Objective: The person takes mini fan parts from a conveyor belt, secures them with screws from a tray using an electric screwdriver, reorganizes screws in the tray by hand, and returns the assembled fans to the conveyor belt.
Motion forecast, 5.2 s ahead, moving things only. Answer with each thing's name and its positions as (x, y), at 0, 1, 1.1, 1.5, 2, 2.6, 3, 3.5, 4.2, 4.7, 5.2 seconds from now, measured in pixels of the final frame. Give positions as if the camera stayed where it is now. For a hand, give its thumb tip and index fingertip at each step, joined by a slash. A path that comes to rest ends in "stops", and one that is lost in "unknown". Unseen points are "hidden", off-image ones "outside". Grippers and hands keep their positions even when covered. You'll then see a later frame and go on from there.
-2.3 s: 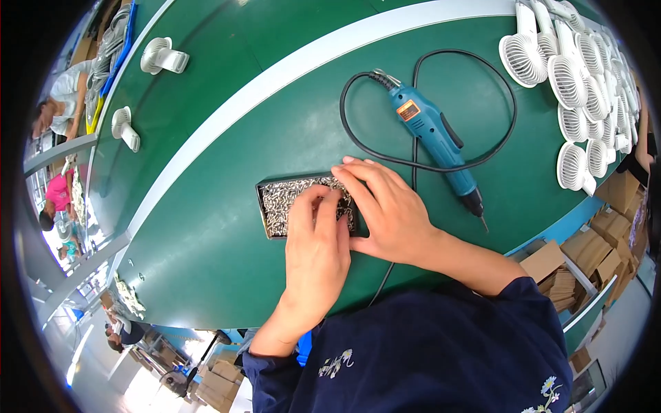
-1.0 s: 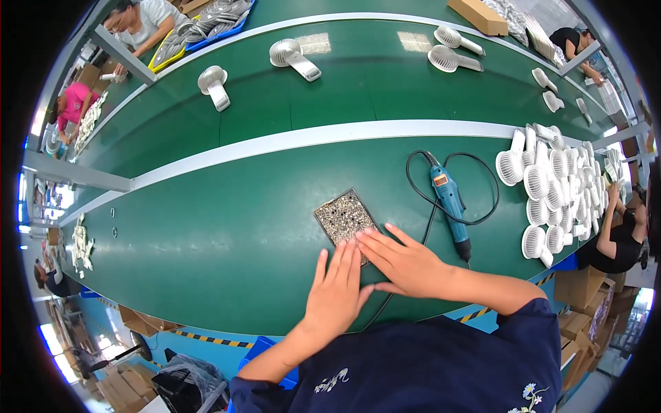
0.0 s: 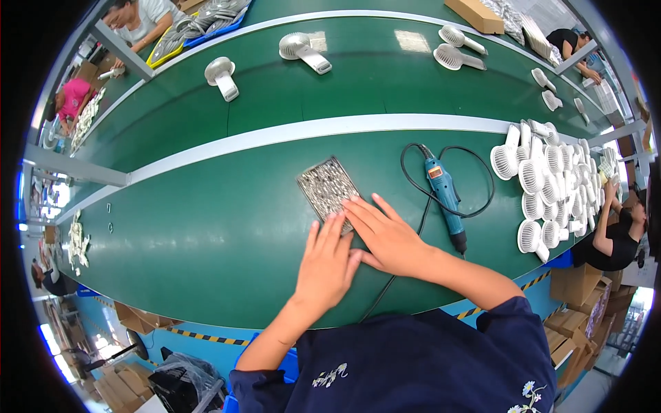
black tray of screws: (333, 194) (344, 226) (342, 228) (350, 225) (347, 227) (349, 227) (352, 225) (350, 226) (351, 224) (336, 222) (356, 222)
left hand: (357, 253)/(348, 230) (338, 241)/(341, 212) (349, 241)/(354, 217) (368, 242)/(375, 233) (374, 236)/(378, 219) (327, 248)/(332, 217) (370, 243)/(377, 222) (329, 240)/(333, 220) (339, 243)/(346, 225) (346, 222)/(336, 189) (353, 220)/(346, 192)
right hand: (359, 255)/(347, 210) (362, 264)/(390, 212) (362, 261)/(384, 206) (378, 253)/(387, 198) (374, 257)/(383, 202) (373, 258)/(383, 201) (372, 257)/(383, 201) (371, 258)/(382, 201) (372, 255)/(383, 199) (354, 252)/(361, 199) (365, 250)/(371, 192)

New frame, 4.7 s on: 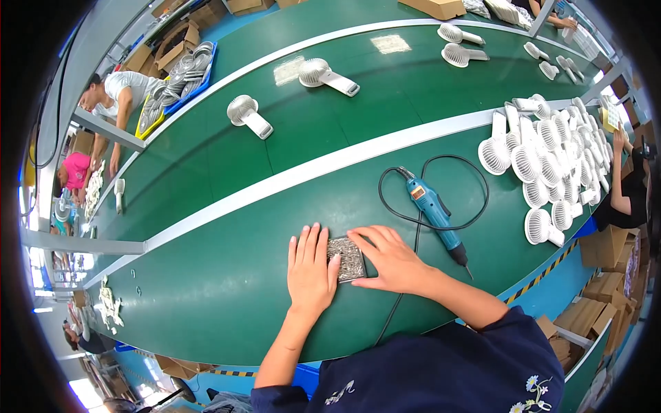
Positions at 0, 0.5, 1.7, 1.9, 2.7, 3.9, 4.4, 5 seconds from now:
black tray of screws: (333, 261) (351, 257) (357, 257) (358, 257) (341, 253) (343, 254) (343, 274) (346, 273)
white handheld mini fan: (249, 116) (249, 116) (308, 88) (295, 88) (213, 255) (219, 263) stops
white handheld mini fan: (326, 76) (326, 76) (343, 72) (320, 73) (240, 240) stops
left hand: (343, 258)/(326, 230) (348, 255)/(336, 230) (354, 86)/(321, 90) (331, 91)/(303, 93) (260, 260)/(223, 253) (338, 259)/(326, 232) (342, 278)/(328, 248) (343, 280)/(332, 252)
right hand: (355, 285)/(350, 235) (365, 281)/(359, 226) (366, 254)/(370, 214) (368, 264)/(377, 223) (345, 258)/(349, 216) (341, 256)/(351, 220) (341, 278)/(350, 238) (340, 286)/(353, 241)

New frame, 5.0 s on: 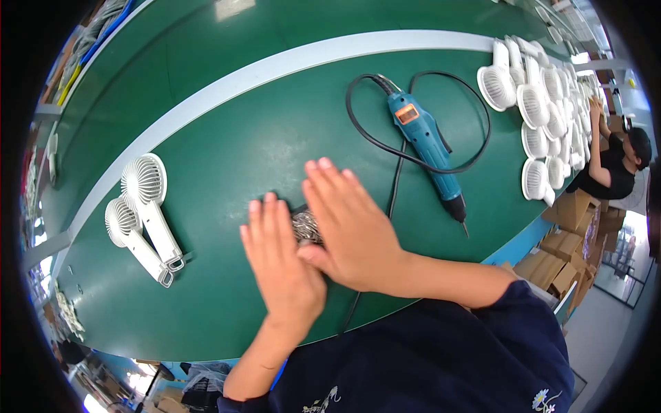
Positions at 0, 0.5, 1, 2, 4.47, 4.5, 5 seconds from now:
black tray of screws: (302, 229) (295, 216) (318, 212) (313, 217) (325, 164) stops
teal electric screwdriver: (427, 148) (427, 148) (427, 148) (427, 148) (518, 118) (534, 127) (445, 165)
white handheld mini fan: (134, 239) (134, 239) (134, 239) (134, 239) (197, 267) (201, 257) (269, 270)
white handheld mini fan: (151, 204) (151, 204) (151, 204) (151, 204) (164, 227) (166, 218) (205, 233)
left hand: (299, 239)/(280, 199) (294, 222)/(269, 186) (304, 217)/(280, 175) (301, 206)/(287, 170) (235, 261)/(205, 204) (226, 259)/(196, 205) (282, 260)/(232, 192)
right hand: (296, 251)/(309, 181) (281, 248)/(303, 165) (419, 198)/(343, 135) (436, 218)/(363, 136) (554, 138)/(497, 72) (560, 144)/(489, 69) (536, 238)/(391, 106)

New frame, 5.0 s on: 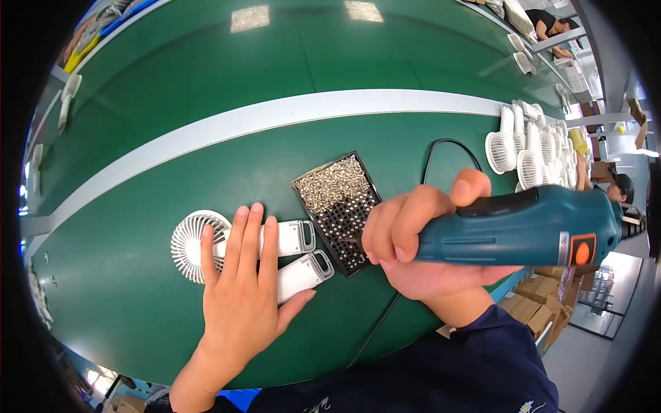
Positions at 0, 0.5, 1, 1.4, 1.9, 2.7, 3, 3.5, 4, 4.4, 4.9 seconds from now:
teal electric screwdriver: (506, 231) (497, 213) (493, 238) (487, 256) (501, 259) (468, 269) (517, 253) (469, 284) (507, 232) (517, 244) (514, 265)
left hand: (300, 291)/(265, 220) (317, 293)/(281, 228) (353, 289)/(349, 280) (362, 304)/(354, 296) (293, 263)/(291, 246) (292, 275)/(287, 256) (291, 276)/(287, 257) (291, 274)/(285, 256) (292, 275)/(286, 256) (302, 280)/(297, 254) (328, 298)/(323, 290)
right hand: (534, 274)/(461, 183) (541, 238)/(477, 159) (531, 258)/(483, 222) (520, 274)/(453, 262) (528, 313)/(459, 221) (402, 287)/(393, 227) (558, 312)/(515, 178) (385, 282)/(387, 235) (545, 283)/(469, 162) (547, 299)/(501, 177) (568, 286)/(497, 212)

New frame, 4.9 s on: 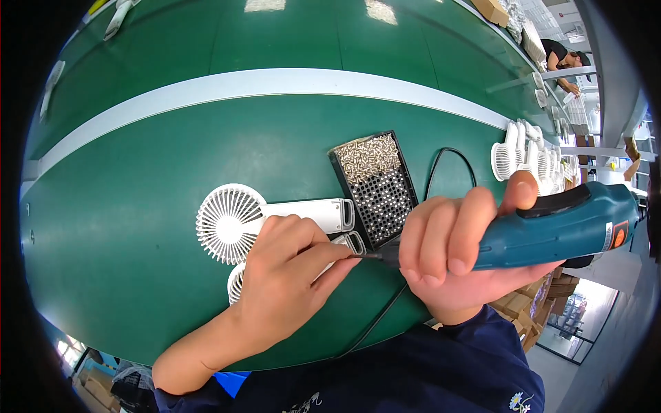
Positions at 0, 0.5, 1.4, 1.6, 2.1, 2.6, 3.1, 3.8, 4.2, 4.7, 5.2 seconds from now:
teal electric screwdriver: (527, 232) (526, 279) (486, 324) (488, 315) (489, 307) (534, 247) (524, 239) (534, 262) (530, 279) (529, 271) (523, 289)
left hand: (345, 265)/(346, 254) (334, 253)/(348, 213) (313, 248)/(342, 208) (313, 250)/(341, 210) (317, 255)/(336, 209) (316, 252)/(339, 213) (322, 245)/(349, 216) (351, 267)/(367, 242) (361, 289)/(344, 278) (357, 282)/(356, 273) (333, 268)/(361, 249)
right hand: (571, 245)/(530, 171) (547, 283)/(534, 241) (421, 313)/(441, 273) (423, 306)/(447, 271) (447, 310)/(446, 258) (549, 293)/(538, 198) (541, 274)/(509, 196) (557, 293)/(542, 221) (556, 303)/(541, 244) (559, 292)/(546, 232) (536, 307)/(514, 253)

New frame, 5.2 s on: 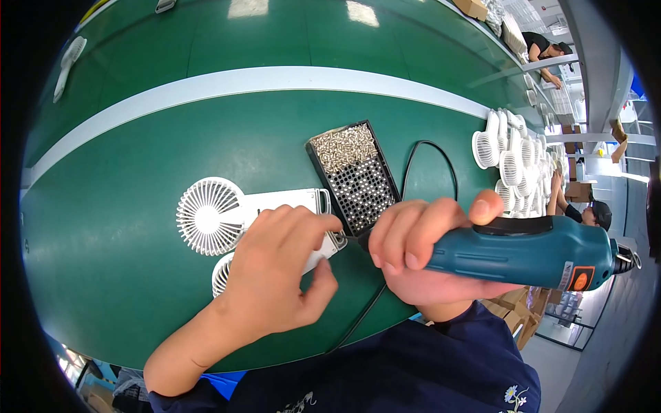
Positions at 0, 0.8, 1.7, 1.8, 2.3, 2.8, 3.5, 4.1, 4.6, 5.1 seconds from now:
teal electric screwdriver: (506, 252) (481, 277) (518, 249) (518, 249) (509, 278) (489, 293) (499, 236) (494, 226) (477, 220) (470, 219)
white handheld mini fan: (225, 274) (225, 274) (225, 274) (225, 274) (225, 274) (225, 274) (282, 265) (351, 27) stops
white handheld mini fan: (243, 212) (243, 212) (243, 212) (243, 212) (243, 212) (243, 212) (234, 211) outside stops
white handheld mini fan: (166, 4) (166, 4) (166, 4) (166, 4) (166, 4) (166, 4) (166, 4) (166, 4) outside (120, 72)
white handheld mini fan: (69, 64) (69, 64) (69, 64) (69, 64) (69, 64) (69, 64) (69, 64) (69, 64) (117, 20) (83, 78)
left hand: (309, 254)/(334, 230) (294, 249)/(314, 217) (334, 263)/(351, 238) (344, 273)/(355, 252) (333, 264)/(347, 250) (304, 239)/(330, 225) (294, 279)/(273, 252) outside (149, 32)/(125, 35) (111, 108)/(97, 81)
right hand: (526, 275)/(488, 210) (417, 285)/(417, 231) (548, 284)/(526, 210) (554, 277)/(528, 201) (538, 305)/(503, 247) (487, 331)/(450, 254) (525, 257)/(489, 206) (502, 245)/(477, 203) (493, 231)/(466, 198) (488, 246)/(437, 191)

